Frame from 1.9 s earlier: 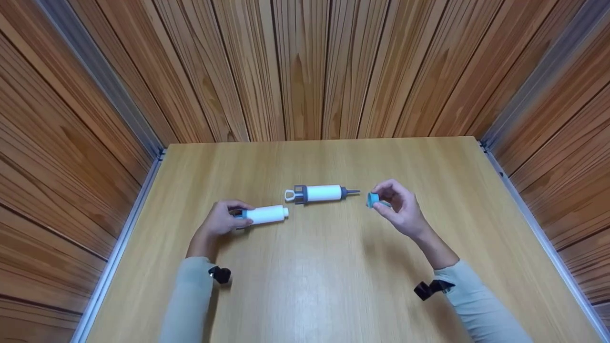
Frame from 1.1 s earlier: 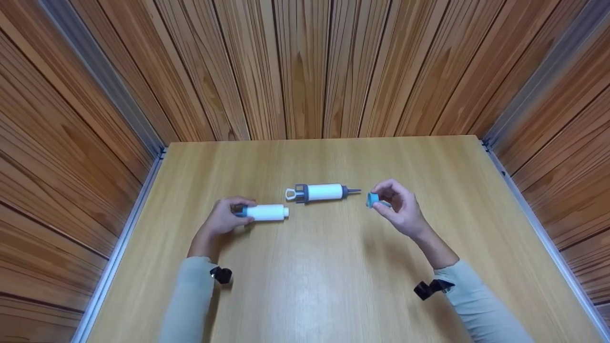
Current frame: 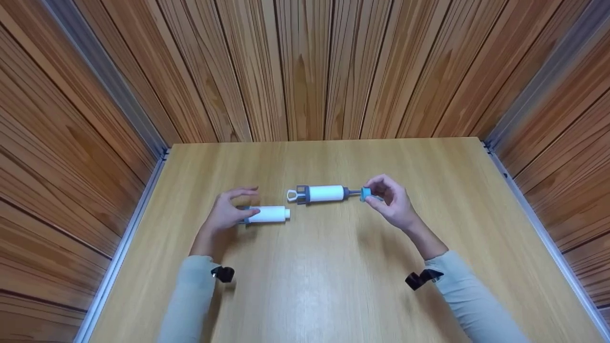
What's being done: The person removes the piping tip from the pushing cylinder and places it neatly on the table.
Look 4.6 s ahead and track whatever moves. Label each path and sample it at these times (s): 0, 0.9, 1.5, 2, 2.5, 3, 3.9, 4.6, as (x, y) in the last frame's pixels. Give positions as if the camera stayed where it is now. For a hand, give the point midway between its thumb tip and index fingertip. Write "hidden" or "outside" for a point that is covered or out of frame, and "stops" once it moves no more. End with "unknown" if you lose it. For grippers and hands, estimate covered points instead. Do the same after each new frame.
blue coupler ring: (366, 194) (360, 189) (355, 189) (347, 189) (340, 191) (336, 193) (332, 193) (326, 192)
blue piping tip: (378, 197) (372, 193) (365, 193) (358, 194) (351, 195) (347, 197) (343, 198) (337, 195)
left hand: (263, 202) (274, 188) (291, 185) (308, 185) (324, 187) (332, 189) (335, 194) (329, 190)
right hand: (371, 193) (364, 191) (357, 190) (351, 191) (345, 191) (341, 192) (337, 193) (344, 195)

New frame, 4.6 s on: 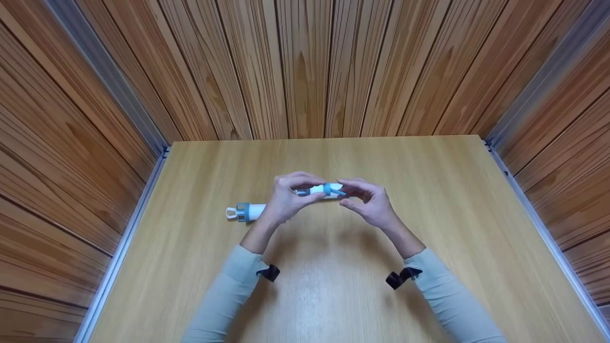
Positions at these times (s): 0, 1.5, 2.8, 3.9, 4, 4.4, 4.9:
blue coupler ring: (327, 190) (326, 192) (329, 191) (335, 194) (336, 192) (337, 191) (342, 191)

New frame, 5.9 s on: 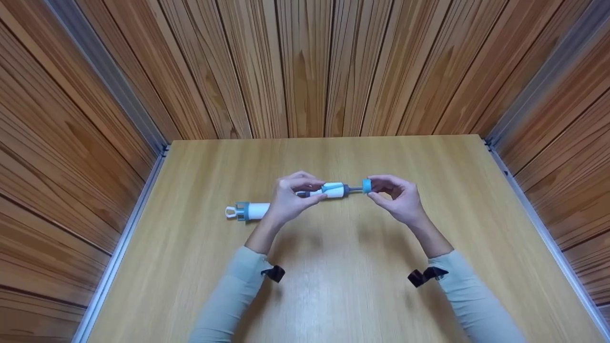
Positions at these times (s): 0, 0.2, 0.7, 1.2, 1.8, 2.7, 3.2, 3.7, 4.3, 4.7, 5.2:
white piping cylinder with gray collar and tip: (326, 192) (326, 192) (326, 192) (326, 192) (326, 192) (326, 192) (325, 186) (324, 180) stops
blue coupler ring: (367, 186) (372, 182) (382, 176) (388, 177) (389, 189) (393, 204) (391, 208) (392, 211) stops
blue piping tip: (331, 187) (333, 182) (340, 177) (343, 181) (340, 193) (337, 206) (338, 211) stops
left hand: (330, 189) (331, 184) (338, 179) (341, 183) (339, 194) (337, 208) (338, 212) (338, 213) (338, 212) (338, 205) (339, 189)
right hand: (374, 188) (380, 185) (389, 178) (395, 179) (396, 191) (400, 206) (399, 208) (398, 211) (397, 212) (399, 204) (399, 198)

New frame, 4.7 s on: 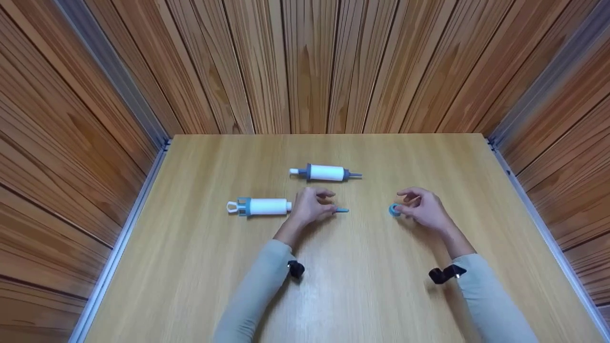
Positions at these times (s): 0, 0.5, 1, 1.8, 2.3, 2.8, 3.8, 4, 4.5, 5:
white piping cylinder with gray collar and tip: (326, 172) (326, 172) (326, 172) (326, 174) (324, 177) (320, 178) (321, 177) (319, 177) (317, 176) (311, 173)
left hand: (340, 202) (341, 186) (335, 172) (327, 175) (323, 179) (317, 182) (316, 180) (315, 180) (312, 179) (305, 177)
right hand: (401, 202) (401, 196) (399, 195) (390, 190) (389, 185) (393, 182) (392, 181) (392, 181) (390, 179) (388, 177)

